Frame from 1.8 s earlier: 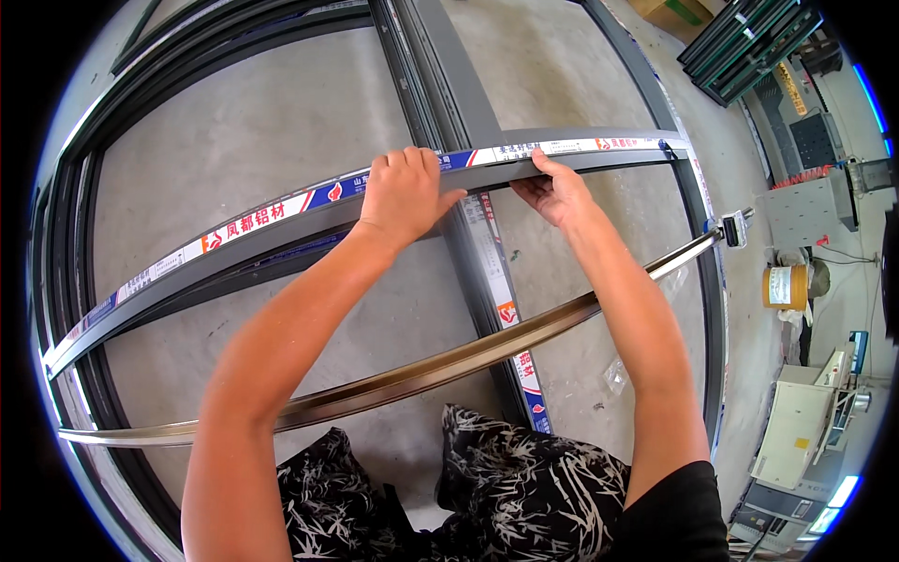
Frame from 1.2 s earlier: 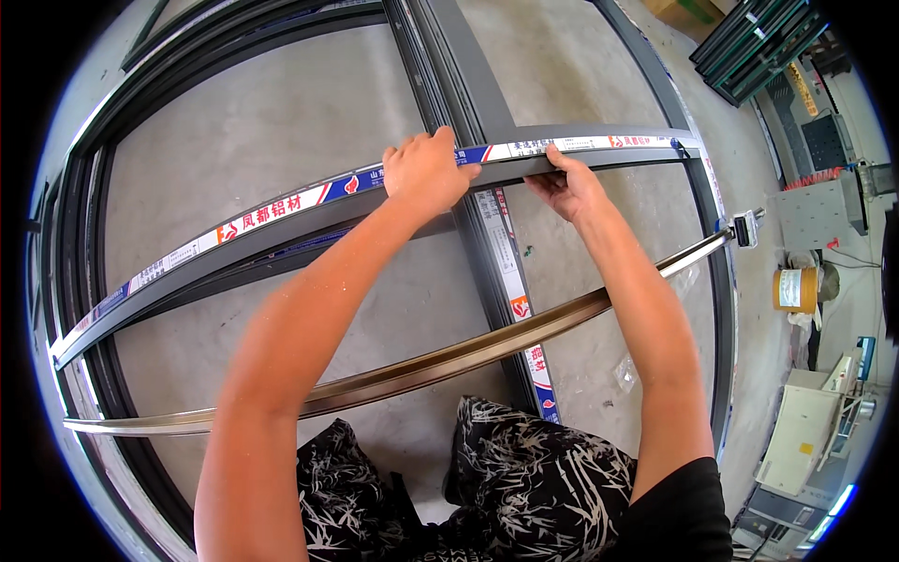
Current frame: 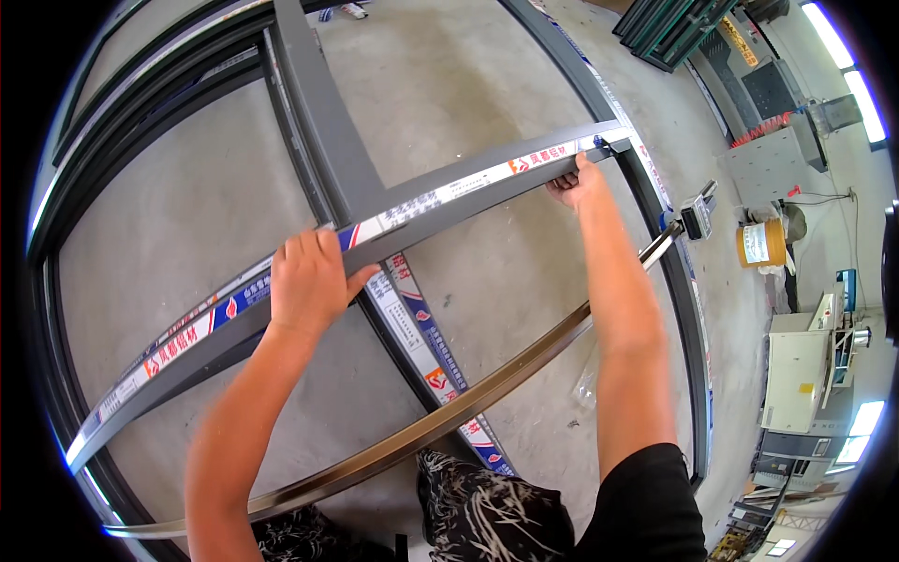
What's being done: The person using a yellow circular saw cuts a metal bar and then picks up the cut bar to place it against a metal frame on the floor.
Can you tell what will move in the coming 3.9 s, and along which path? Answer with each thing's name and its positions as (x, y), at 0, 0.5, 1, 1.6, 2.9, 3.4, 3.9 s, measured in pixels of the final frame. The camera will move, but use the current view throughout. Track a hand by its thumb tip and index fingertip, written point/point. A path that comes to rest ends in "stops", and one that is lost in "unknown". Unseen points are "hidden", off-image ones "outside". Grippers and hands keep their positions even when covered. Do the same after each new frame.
left hand: (370, 268)/(325, 244) (373, 267)/(336, 224) (491, 210)/(462, 159) (480, 210)/(455, 157) (522, 191)/(489, 150) (535, 185)/(503, 148) (540, 180)/(509, 149)
right hand: (581, 155)/(564, 158) (567, 153)/(557, 159) (563, 153)/(553, 159) (590, 142)/(580, 150) (606, 141)/(599, 146) stops

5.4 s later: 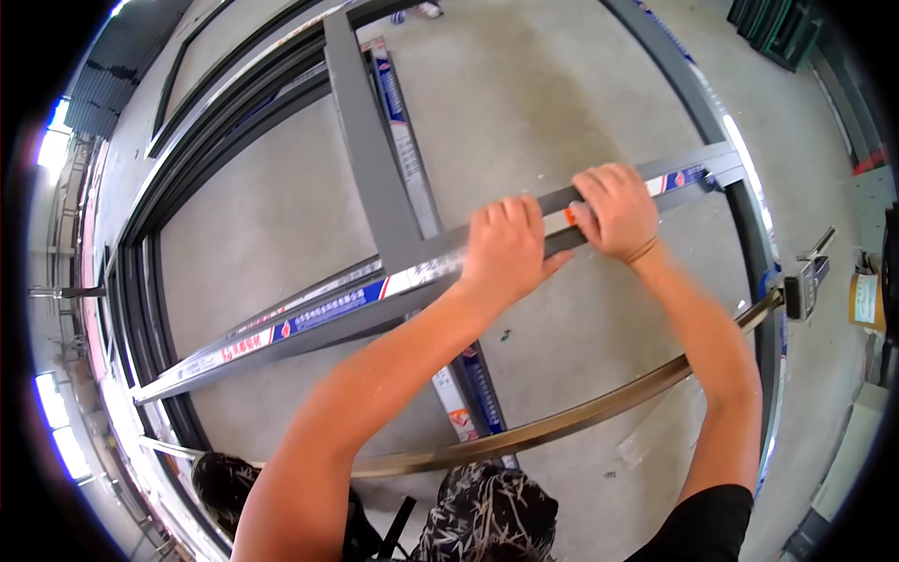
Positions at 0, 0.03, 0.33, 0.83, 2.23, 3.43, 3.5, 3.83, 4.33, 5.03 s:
left hand: (557, 254)/(520, 204) (560, 253)/(522, 204) (555, 251)/(509, 204) (532, 266)/(492, 217) (358, 341)/(323, 289) (411, 292)/(384, 263) (412, 290)/(385, 261) (410, 290)/(383, 266) (401, 293)/(376, 271) (381, 283)/(374, 254)
right hand: (576, 206)/(580, 183) (577, 204)/(581, 182) (574, 201)/(578, 184) (536, 218)/(542, 198) (529, 201)/(543, 193) (536, 192)/(548, 189) (534, 202)/(551, 181) (620, 471)/(613, 466) (471, 271)/(463, 260) (450, 262)/(457, 262)

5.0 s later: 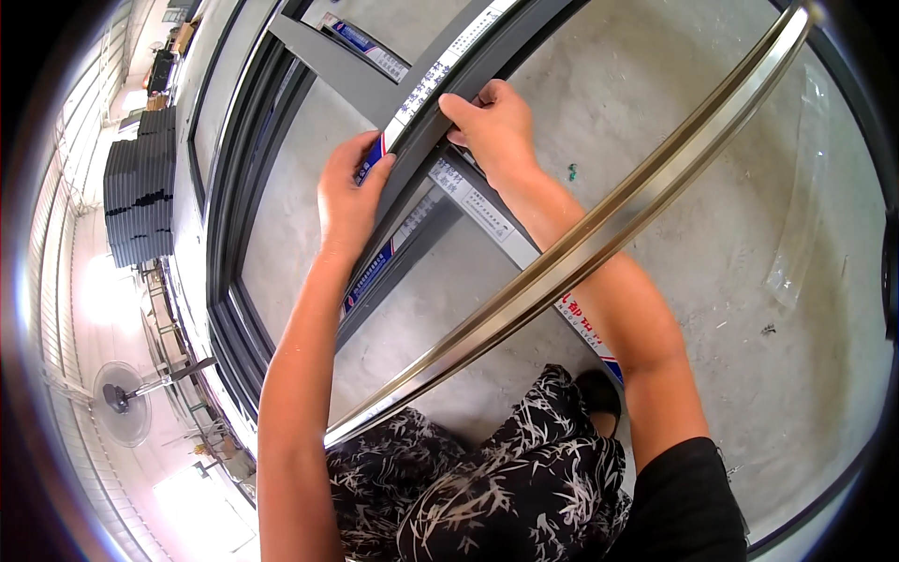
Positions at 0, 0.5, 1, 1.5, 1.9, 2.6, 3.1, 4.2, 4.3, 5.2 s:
gray aluminum bar with printed tape: (360, 197) (376, 187) (361, 208) (382, 197) (382, 191) (387, 186) (383, 190) (380, 192) (383, 191) (409, 177)
left hand: (391, 156)/(377, 136) (410, 134)/(392, 146) (317, 309)/(308, 294) (324, 332)/(351, 335) (317, 318)/(327, 310) (310, 318)/(324, 311) (306, 321)/(324, 312) (401, 213)/(360, 195) (402, 212)/(360, 196) (407, 204)/(371, 192)
right hand: (447, 101)/(463, 105) (434, 114)/(459, 129) (453, 115)/(470, 131) (447, 136)/(456, 145) (422, 157)/(434, 155) (409, 159)/(429, 155) (398, 161)/(418, 157) (408, 160)/(426, 153) (412, 160)/(429, 151) (540, 16)/(547, 25)

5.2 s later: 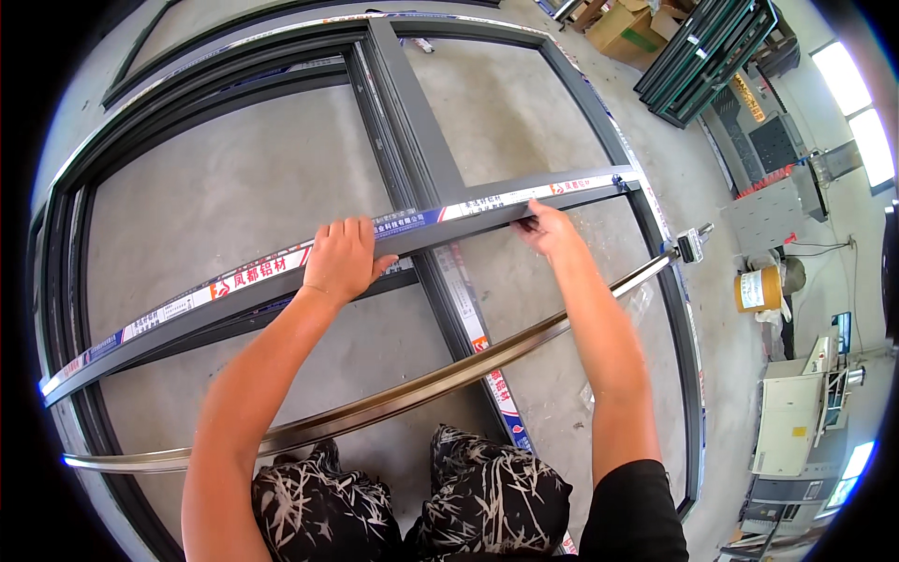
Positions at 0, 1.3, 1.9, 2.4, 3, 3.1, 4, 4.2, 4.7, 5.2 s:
gray aluminum bar with printed tape: (379, 235) (367, 247) (362, 251) (375, 246) (361, 249) (362, 248) (362, 251) (357, 252) (387, 234) (382, 236)
left hand: (387, 257)/(361, 227) (493, 236)/(493, 182) (484, 237)/(478, 188) (495, 232)/(488, 182) (540, 214)/(519, 180) (543, 215)/(523, 179) (561, 213)/(540, 180) (565, 210)/(543, 179) (565, 208)/(545, 178) (552, 216)/(531, 182)
right hand: (530, 197)/(523, 201) (518, 204)/(511, 209) (596, 196)/(584, 197) (598, 189)/(588, 194) (613, 185)/(599, 186) (622, 183)/(609, 185) (620, 184)/(613, 189) (620, 182)/(615, 189) (572, 180)/(575, 169) (570, 181)/(571, 174)

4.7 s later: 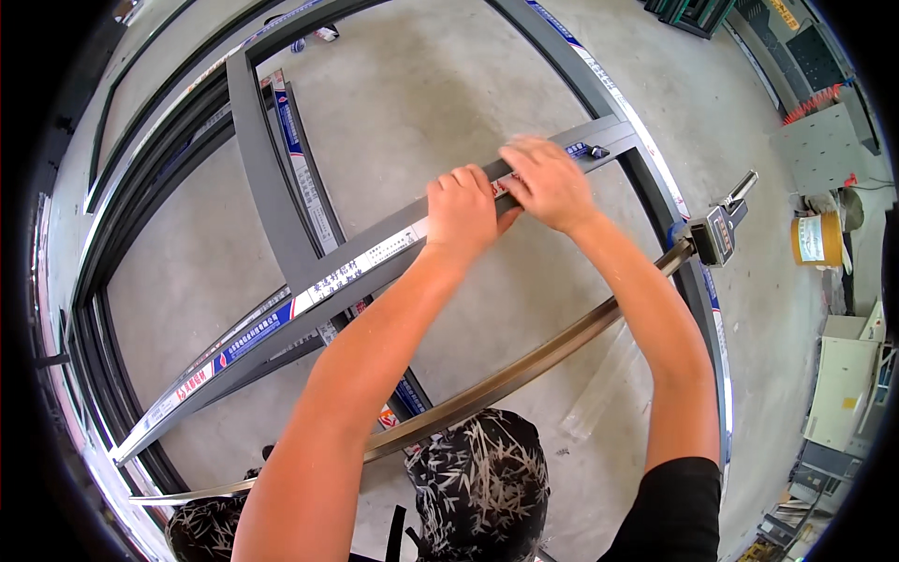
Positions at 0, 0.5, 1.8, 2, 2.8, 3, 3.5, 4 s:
gray aluminum bar with printed tape: (260, 339) (264, 334) (274, 333) (277, 333) (269, 333) (270, 334) (270, 331) (280, 332)
left hand: (512, 210)/(471, 177) (486, 233)/(441, 197) (468, 241)/(417, 203) (469, 248)/(419, 208) (420, 269)/(370, 229) (415, 268)/(368, 231) (314, 342)/(265, 308) (316, 338)/(274, 317)
right hand: (506, 175)/(509, 155) (511, 172)/(511, 160) (472, 236)/(433, 182) (466, 235)/(428, 187) (442, 253)/(418, 193) (438, 255)/(416, 199) (443, 254)/(418, 193) (450, 253)/(423, 192)

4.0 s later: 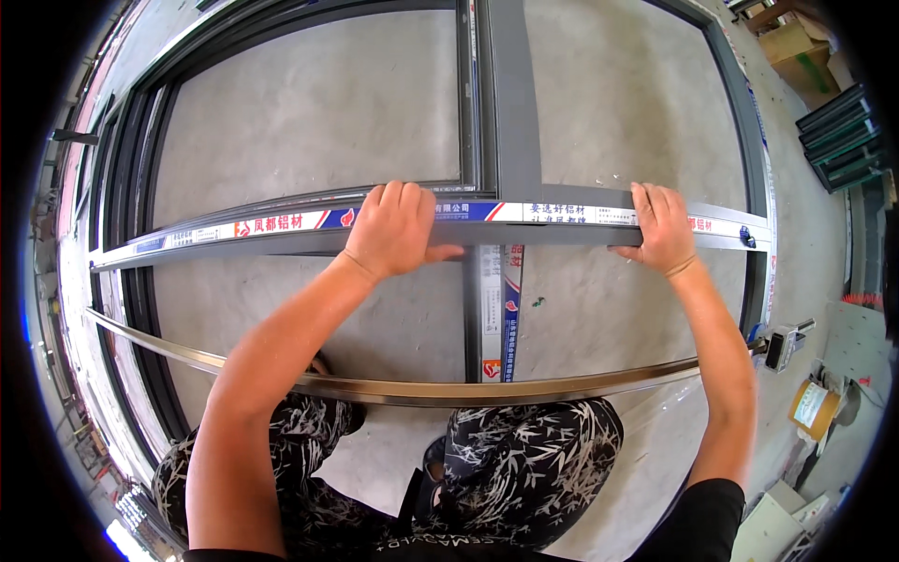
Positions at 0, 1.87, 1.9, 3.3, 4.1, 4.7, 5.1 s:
left hand: (458, 249)/(419, 202) (490, 228)/(463, 199) (490, 228)/(463, 199) (484, 215)/(454, 187) (473, 202)/(451, 180) (480, 210)/(464, 171) (465, 195)/(479, 179)
right hand: (614, 244)/(635, 184) (607, 245)/(632, 184) (605, 244)/(632, 183) (600, 228)/(630, 181) (600, 238)/(629, 201) (624, 415)/(621, 408) (499, 391)/(500, 386)

